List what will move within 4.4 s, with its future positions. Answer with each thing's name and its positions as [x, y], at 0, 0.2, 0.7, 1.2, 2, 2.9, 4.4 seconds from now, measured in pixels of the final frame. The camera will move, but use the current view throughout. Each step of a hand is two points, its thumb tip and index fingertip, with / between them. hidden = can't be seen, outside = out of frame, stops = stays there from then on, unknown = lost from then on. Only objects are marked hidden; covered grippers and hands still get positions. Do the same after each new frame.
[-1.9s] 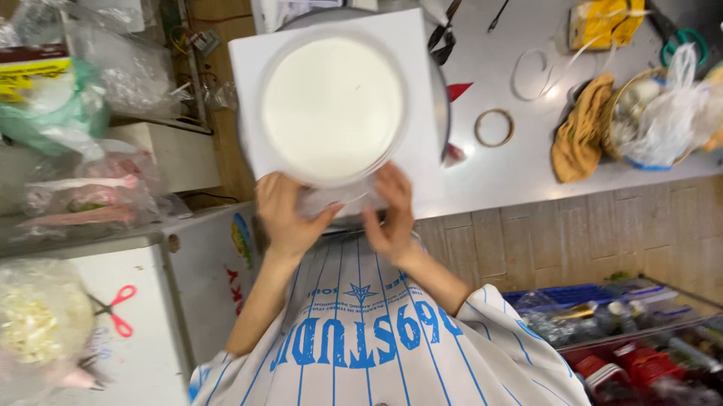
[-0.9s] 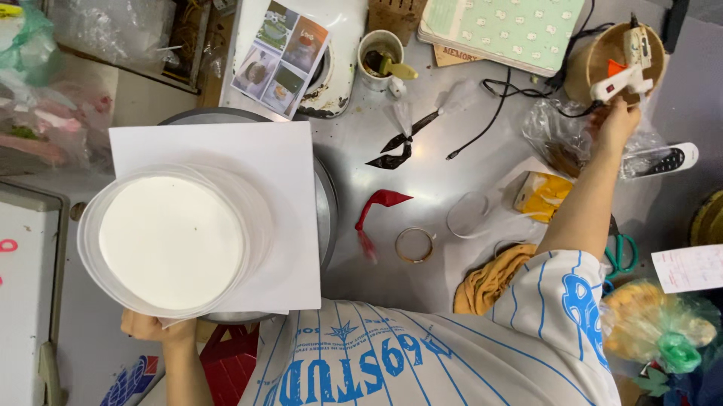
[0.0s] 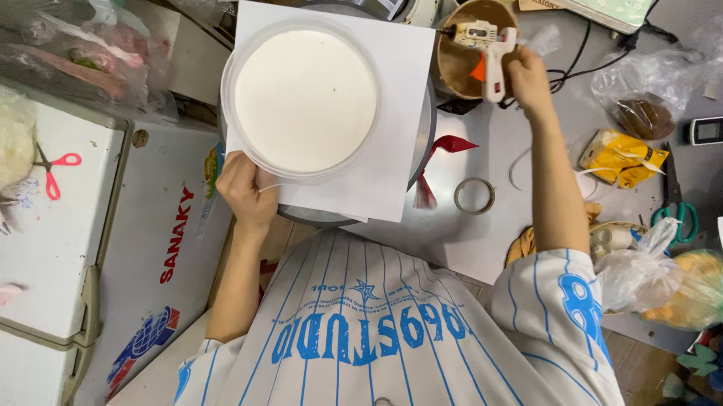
white hot glue gun: [488, 47] [455, 58] [457, 72] [490, 60] [515, 66] [500, 58] [535, 57]
round brown bowl: [472, 51] [456, 62] [463, 70] [504, 67] stops
sheer white ribbon roll: [265, 180] [260, 183] [280, 185] [319, 187] [325, 194] [331, 196] hidden
left hand: [277, 157]/[267, 166] [268, 162]/[260, 166] [288, 169]/[282, 171] [349, 191]/[325, 171] [348, 191]/[333, 182] [350, 190]/[337, 184] [441, 193]/[416, 178]
right hand: [510, 60]/[501, 61] [473, 65]/[468, 67] [451, 95]/[477, 85] [497, 85]/[514, 68] [501, 110]/[501, 82] [481, 104]/[488, 80] [623, 37]/[629, 28]

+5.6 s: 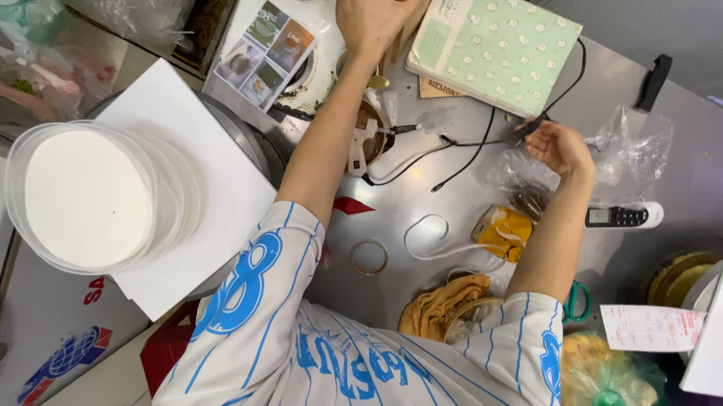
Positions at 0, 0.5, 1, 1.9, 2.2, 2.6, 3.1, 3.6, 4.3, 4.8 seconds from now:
wooden knife block: hidden [415, 30] [433, 31] [431, 21] [435, 21] [432, 24] [433, 20] [432, 19] [444, 45] [444, 45]
green patterned notebook: [495, 50] [495, 50] [495, 50] [495, 50] [495, 50] [495, 50] [495, 50] [495, 50] [495, 50] [565, 91]
black charging cable: [529, 127] [571, 133] [606, 50] [606, 50] [606, 50] [606, 50] [606, 50] [606, 50] [621, 106] [629, 118]
white power strip with adapter: hidden hidden hidden outside outside outside outside outside [528, 8] [528, 8]
right hand: [541, 127]/[530, 123] [568, 172]/[578, 167] outside/[531, 3] [502, 5]/[501, 11] [502, 13]/[495, 7] [497, 13]/[487, 3] [484, 3]/outside [483, 5]/outside [638, 122]/[642, 126] [668, 133]/[659, 135]

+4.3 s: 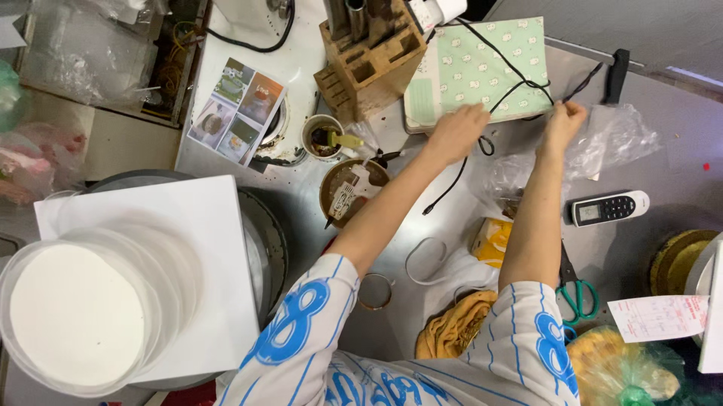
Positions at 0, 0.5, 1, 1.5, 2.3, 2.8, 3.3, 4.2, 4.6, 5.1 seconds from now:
white cake on square board: [93, 310] [93, 310] [93, 310] [93, 310] [93, 310] [93, 310] [93, 310] [93, 310] [161, 305] [138, 324]
wooden knife block: [371, 56] [371, 56] [371, 56] [359, 63] [356, 24] [352, 36] [368, 66] hidden hidden hidden
green patterned notebook: [477, 73] [474, 78] [469, 74] [473, 80] [482, 62] [465, 77] [450, 80] [179, 364] hidden hidden
black charging cable: [531, 83] [546, 90] [490, 48] [490, 48] [490, 48] [490, 48] [511, 55] [193, 379] hidden hidden
left hand: [470, 125]/[483, 106] [433, 123]/[458, 105] [439, 111]/[448, 94] [353, 98]/[421, 45] [393, 20]/outside [389, 17]/outside [465, 53]/[464, 36] outside [86, 340]/[73, 315] [53, 403]/[49, 380]
right hand: [564, 86]/[569, 89] [593, 90]/[587, 94] [574, 23]/[607, 10] [512, 106]/[532, 93] [493, 122]/[514, 102] [494, 130]/[518, 99] [494, 105]/[511, 76] [278, 365]/[287, 348] [154, 391]/[169, 374] outside

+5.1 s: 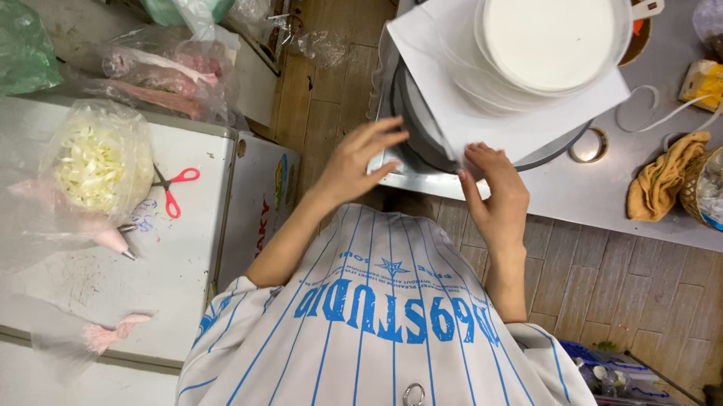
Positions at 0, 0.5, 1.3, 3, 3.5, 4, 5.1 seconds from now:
white cake on square board: [542, 39] [539, 79] [356, 165] stops
sheer white ribbon roll: hidden hidden hidden [317, 160] [306, 164] [272, 105] outside
left hand: [400, 166]/[407, 136] [276, 143]/[270, 124] [251, 253]/[248, 233] [312, 138]/[310, 131] [317, 172]/[316, 165] [285, 119]/[281, 108] [52, 378]/[94, 327]
right hand: [462, 171]/[471, 151] [480, 186]/[486, 175] [321, 220]/[322, 181] unknown

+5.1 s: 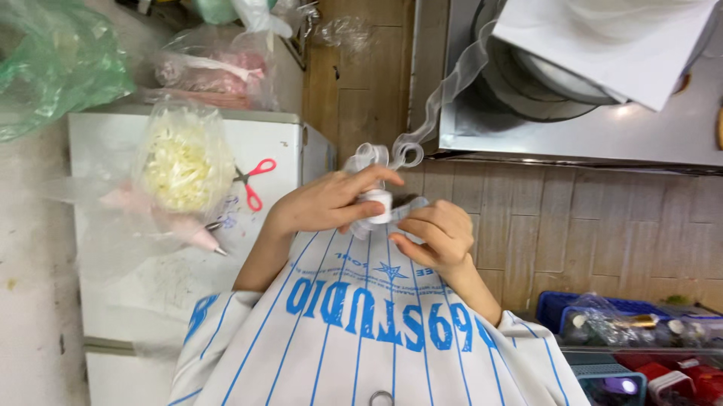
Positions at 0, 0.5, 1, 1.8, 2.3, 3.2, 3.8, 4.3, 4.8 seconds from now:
sheer white ribbon roll: [375, 205] [443, 202] [519, 187] [560, 163] [559, 148] [575, 146] [562, 137] [564, 136] [586, 137]
left hand: [382, 212]/[393, 180] [434, 217]/[445, 189] [499, 209]/[495, 189] [521, 194]/[544, 148] [515, 166]/[537, 123] [548, 179]/[543, 151] [529, 139]/[513, 127] [531, 143]/[531, 96] [531, 178]/[544, 102]
right hand: [395, 232]/[412, 215] [438, 220]/[447, 177] [506, 200]/[525, 177] [539, 206]/[545, 160] [542, 176]/[537, 140] [558, 176]/[549, 150] [515, 159]/[539, 142] [516, 166]/[547, 139] [546, 178]/[570, 141]

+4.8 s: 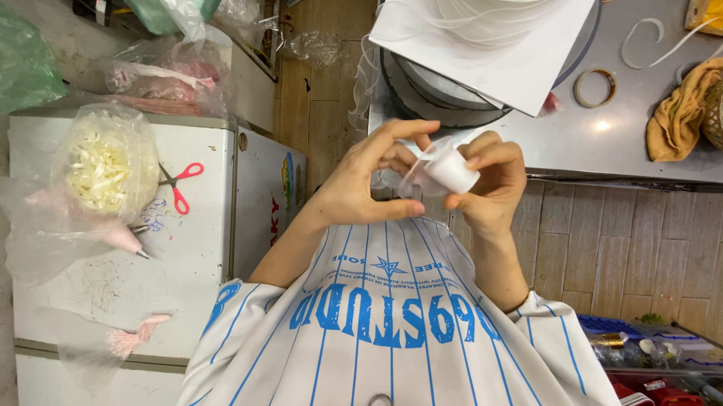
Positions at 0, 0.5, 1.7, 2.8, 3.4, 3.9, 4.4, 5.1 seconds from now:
sheer white ribbon roll: [448, 169] [431, 175] [433, 160] [432, 151] [428, 156] [479, 132] [459, 145] [442, 144]
left hand: [423, 207]/[429, 130] [407, 177]/[429, 185] [417, 167]/[432, 119] [422, 176]/[429, 122] [417, 176]/[426, 129] [426, 179]/[433, 115] [436, 199]/[449, 151] [440, 160]/[442, 147]
right hand: [446, 206]/[472, 167] [442, 195]/[444, 150] [430, 181]/[447, 146] [430, 168]/[447, 157] [435, 175]/[448, 132] [452, 150]/[491, 142] [457, 172]/[471, 156] [441, 194]/[477, 132]

